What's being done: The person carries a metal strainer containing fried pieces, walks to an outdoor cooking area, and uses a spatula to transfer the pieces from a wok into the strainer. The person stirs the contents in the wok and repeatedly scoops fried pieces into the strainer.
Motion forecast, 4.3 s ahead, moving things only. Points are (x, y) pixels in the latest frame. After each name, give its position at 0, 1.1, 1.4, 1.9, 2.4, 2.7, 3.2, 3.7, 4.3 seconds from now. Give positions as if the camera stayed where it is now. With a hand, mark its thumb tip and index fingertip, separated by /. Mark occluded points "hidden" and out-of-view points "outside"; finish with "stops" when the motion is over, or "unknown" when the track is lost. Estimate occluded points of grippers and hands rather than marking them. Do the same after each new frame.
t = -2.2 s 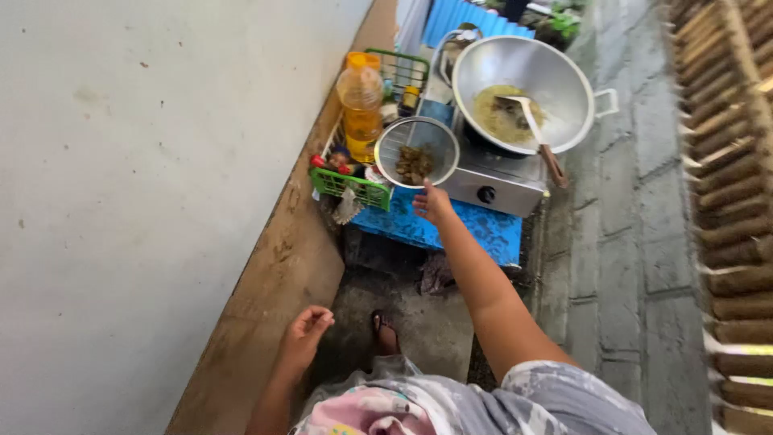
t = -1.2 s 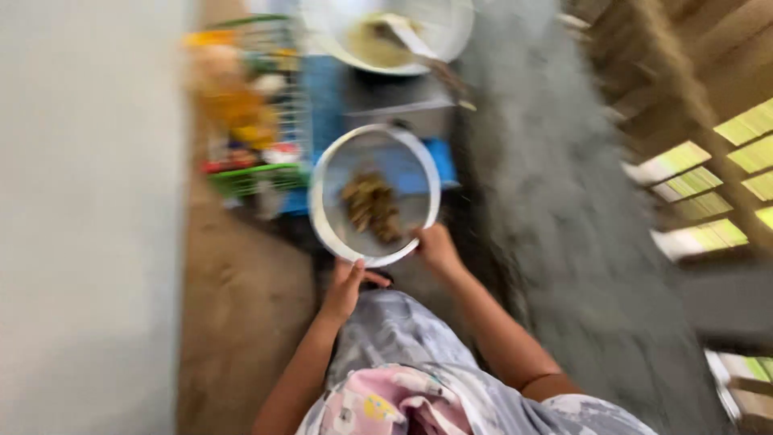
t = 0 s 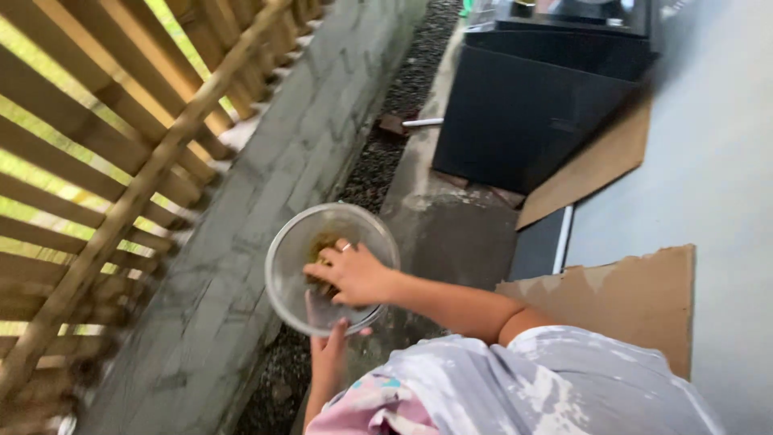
round metal mesh strainer: (332, 269) (452, 19) outside outside outside outside outside outside outside
handful of brown fried pieces: (322, 262) (436, 44) outside outside outside outside outside stops
left hand: (345, 320)/(310, 297) (440, 46)/(436, 31) outside outside outside outside outside outside outside
right hand: (336, 301)/(305, 267) (439, 59)/(431, 29) outside outside outside outside outside outside outside

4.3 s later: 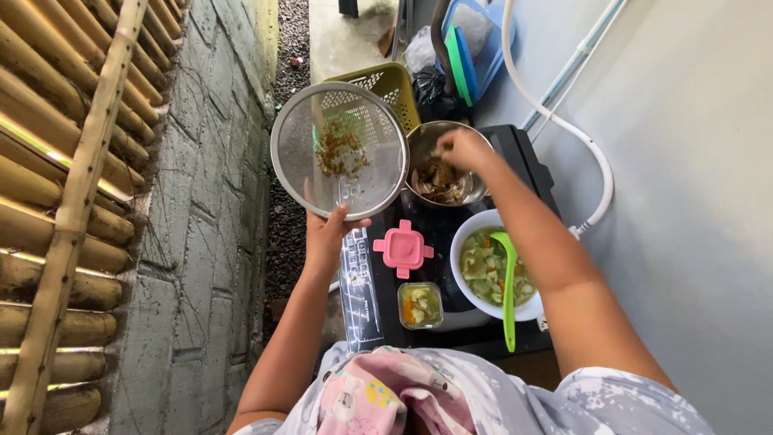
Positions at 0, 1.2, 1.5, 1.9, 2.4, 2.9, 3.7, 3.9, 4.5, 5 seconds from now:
round metal mesh strainer: (339, 150) (166, 238) (178, 220) (200, 105) (211, 2) outside outside outside outside outside
left hand: (342, 207)/(315, 184) (174, 287)/(141, 270) (174, 265)/(162, 247) (194, 141)/(194, 137) (204, 22)/(198, 26) outside outside outside outside outside
right hand: (441, 158)/(436, 151) (407, 102)/(418, 97) (329, 76)/(341, 73) (318, 14)/(327, 15) outside outside outside outside outside outside

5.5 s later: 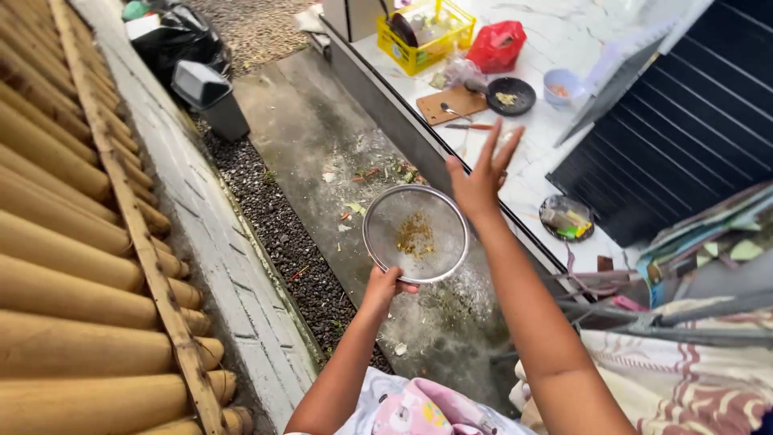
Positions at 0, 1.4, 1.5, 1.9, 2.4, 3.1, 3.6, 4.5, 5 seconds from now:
round metal mesh strainer: (415, 233) (445, 287) (444, 282) (454, 270) (485, 248) (588, 232) (641, 223) outside outside
left hand: (401, 272)/(395, 259) (431, 321)/(433, 309) (431, 316)/(429, 296) (440, 303)/(443, 294) (478, 288)/(471, 279) (567, 273)/(545, 232) (597, 259)/(602, 208) outside outside
right hand: (446, 161)/(496, 120) (470, 275)/(479, 230) (482, 269)/(499, 224) (470, 248)/(490, 206) (513, 252)/(540, 229) (645, 279)/(702, 264) (754, 339)/outside outside outside

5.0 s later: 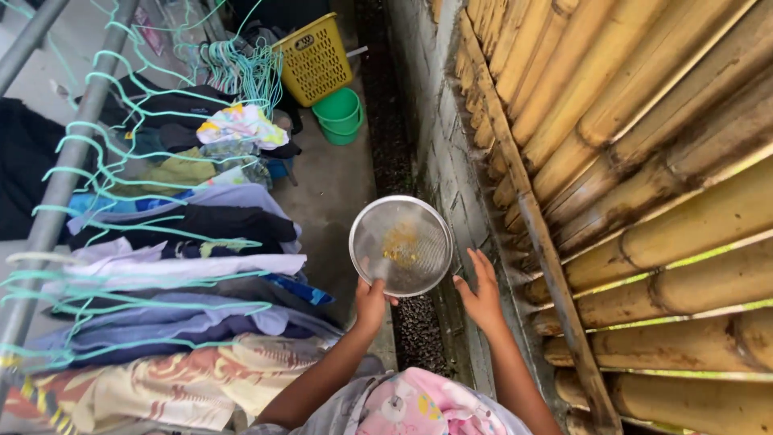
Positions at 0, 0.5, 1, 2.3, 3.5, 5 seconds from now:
round metal mesh strainer: (401, 245) (384, 157) (362, 116) outside outside outside
left hand: (381, 281)/(368, 262) (381, 178)/(371, 180) (362, 129)/(363, 133) outside (308, 7)/(300, 12) (320, 10)/(312, 14)
right hand: (455, 278)/(467, 248) (427, 181)/(434, 157) (411, 93)/(412, 81) outside outside outside

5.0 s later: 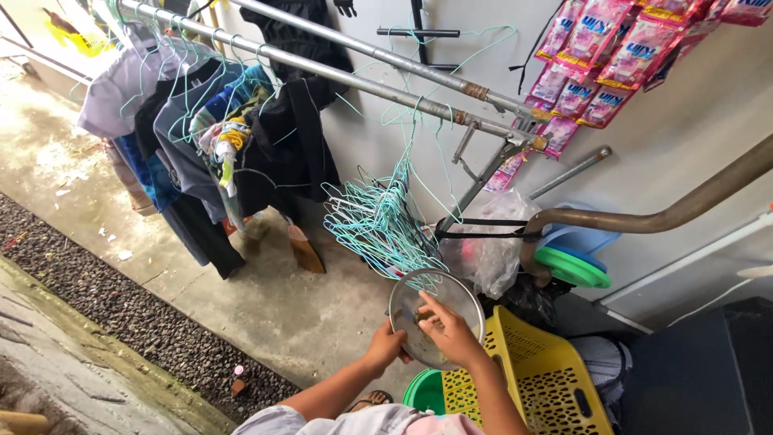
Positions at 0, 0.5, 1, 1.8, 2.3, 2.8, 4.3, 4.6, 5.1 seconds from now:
round metal mesh strainer: (436, 318) (420, 303) (427, 308) (455, 327) (486, 336) (522, 365) (604, 418) (617, 422) (546, 368)
left hand: (402, 338)/(407, 327) (388, 323)/(392, 306) (399, 324)/(399, 321) (421, 339)/(426, 327) (450, 346)/(455, 331) (483, 367)/(491, 354) (565, 405)/(568, 399) (577, 416)/(577, 412) (514, 385)/(506, 354)
right hand: (423, 324)/(421, 292) (414, 334)/(408, 311) (388, 340)/(383, 300) (450, 346)/(451, 320) (477, 361)/(472, 340) (506, 373)/(501, 353) outside/(643, 419) outside/(647, 422) (572, 386)/(561, 373)

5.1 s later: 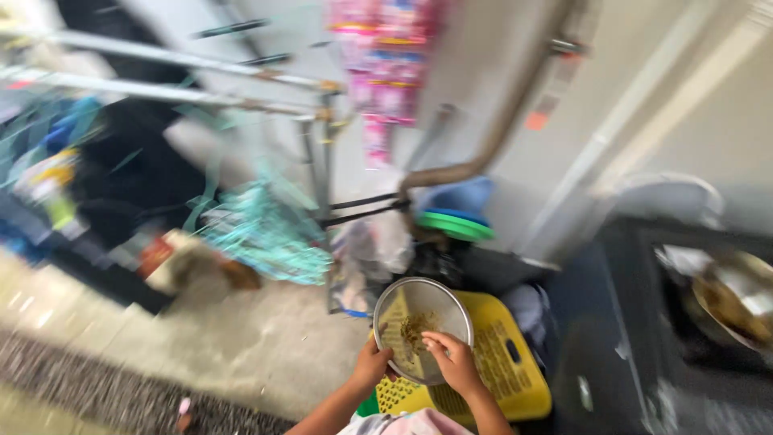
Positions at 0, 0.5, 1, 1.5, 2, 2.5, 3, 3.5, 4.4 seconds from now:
round metal mesh strainer: (422, 330) (377, 335) (368, 333) (363, 336) (369, 336) (367, 337) (367, 338) (370, 336) (359, 344)
left hand: (389, 354)/(386, 326) (346, 367)/(345, 339) (336, 367)/(340, 347) (331, 369)/(335, 345) (336, 367)/(340, 348) (334, 369)/(339, 347) (335, 371)/(341, 351) (338, 370)/(333, 339) (327, 379)/(331, 358)
right hand: (429, 341)/(422, 332) (386, 353)/(378, 347) (377, 351)/(370, 344) (373, 354)/(366, 346) (378, 355)/(370, 347) (376, 357)/(369, 348) (377, 357)/(368, 351) (379, 355)/(371, 349) (369, 366)/(361, 359)

